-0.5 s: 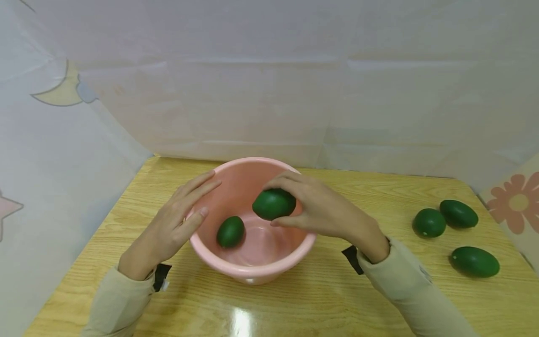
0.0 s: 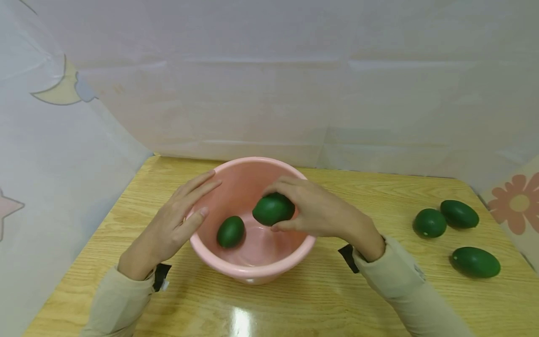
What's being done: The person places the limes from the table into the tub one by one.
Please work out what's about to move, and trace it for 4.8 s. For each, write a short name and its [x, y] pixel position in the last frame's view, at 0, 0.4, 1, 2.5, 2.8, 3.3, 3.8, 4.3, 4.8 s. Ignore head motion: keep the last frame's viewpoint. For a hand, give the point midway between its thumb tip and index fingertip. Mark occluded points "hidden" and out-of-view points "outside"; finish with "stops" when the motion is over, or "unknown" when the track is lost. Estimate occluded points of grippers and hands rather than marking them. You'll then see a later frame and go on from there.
dark green lime: [273, 210] [274, 210] [255, 217] stops
right hand: [272, 215] [273, 215] [273, 204] [283, 198] [294, 198] [312, 196] [327, 195] [342, 197] [360, 203]

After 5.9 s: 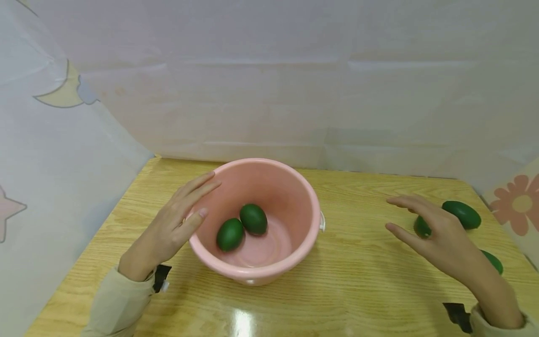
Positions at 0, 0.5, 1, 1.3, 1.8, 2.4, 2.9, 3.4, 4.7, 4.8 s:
dark green lime: [492, 261] [492, 261] [492, 261] [492, 261] [492, 261] [492, 261] [492, 261] [492, 261] [474, 263] [474, 263]
right hand: [393, 216] [408, 221] [418, 227] [425, 233] [433, 239] [435, 238] [445, 240] [452, 248] [468, 256] [468, 258]

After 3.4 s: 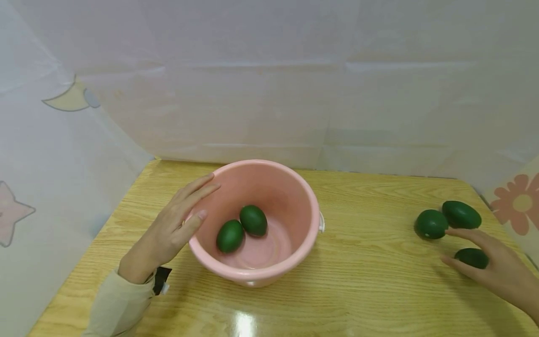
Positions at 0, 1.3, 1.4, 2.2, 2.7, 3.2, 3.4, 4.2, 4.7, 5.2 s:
dark green lime: [472, 259] [473, 262] [472, 263] [470, 263] [460, 259] [441, 259] [434, 257] [409, 250] [386, 240] [377, 231]
right hand: [452, 247] [469, 256] [469, 258] [469, 261] [457, 255] [442, 255] [437, 254] [416, 248] [400, 239] [385, 225]

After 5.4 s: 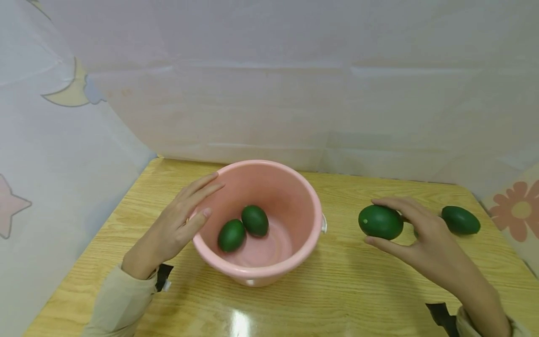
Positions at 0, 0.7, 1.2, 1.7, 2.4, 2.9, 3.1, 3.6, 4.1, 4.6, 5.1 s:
dark green lime: [381, 222] [365, 213] [348, 204] [333, 201] [309, 201] [293, 203] [288, 204] [278, 207] [272, 211] [271, 216] [248, 255]
right hand: [376, 224] [359, 216] [345, 208] [329, 206] [306, 206] [289, 209] [282, 210] [272, 213] [266, 217] [268, 222] [267, 221]

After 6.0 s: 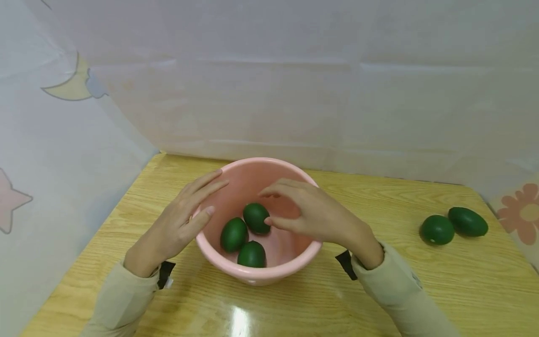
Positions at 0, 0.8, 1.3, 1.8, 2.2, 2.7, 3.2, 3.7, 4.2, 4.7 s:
right hand: [267, 211] [292, 201] [311, 197] [330, 192] [340, 194] [350, 197] [359, 201] [370, 206] [377, 209] [386, 212]

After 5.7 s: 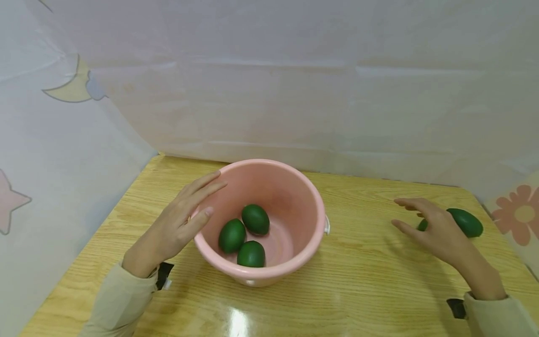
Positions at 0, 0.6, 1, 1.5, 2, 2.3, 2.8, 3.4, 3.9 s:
dark green lime: [423, 226] [423, 226] [423, 226] [423, 226] [434, 231] [434, 231] [428, 231] [423, 231] [420, 233]
right hand: [401, 214] [410, 216] [417, 218] [425, 221] [429, 224] [432, 224] [430, 228] [422, 234] [420, 234]

